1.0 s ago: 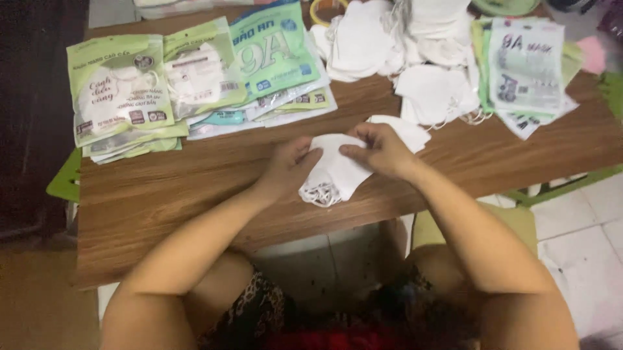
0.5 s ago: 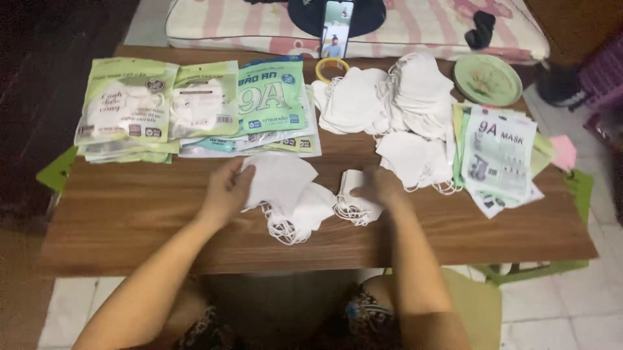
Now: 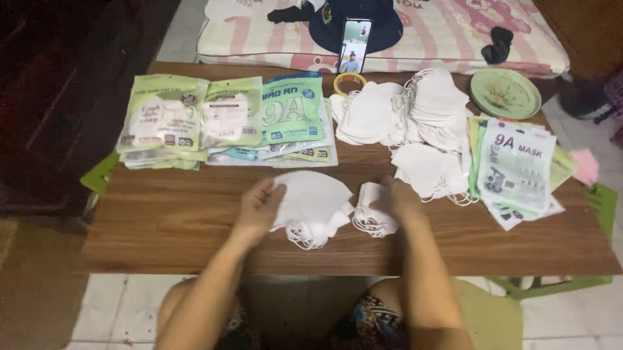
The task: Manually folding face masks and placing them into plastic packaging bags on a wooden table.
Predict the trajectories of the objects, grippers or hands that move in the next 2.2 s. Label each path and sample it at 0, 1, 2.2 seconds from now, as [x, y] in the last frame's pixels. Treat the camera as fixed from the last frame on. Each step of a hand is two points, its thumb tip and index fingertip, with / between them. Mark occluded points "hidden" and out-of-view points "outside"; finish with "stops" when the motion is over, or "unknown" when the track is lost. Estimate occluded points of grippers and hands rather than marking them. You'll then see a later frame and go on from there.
white folded face mask: [311, 197] [281, 194] [309, 202]
small stack of white masks: [323, 224] [323, 224] [360, 192]
small stack of white masks: [375, 209] [426, 225] [426, 225]
left hand: [281, 186]/[286, 180] [257, 185]/[261, 182] [289, 187]/[295, 187]
right hand: [373, 207]/[381, 187] [360, 204]/[363, 196] [363, 191]/[369, 171]

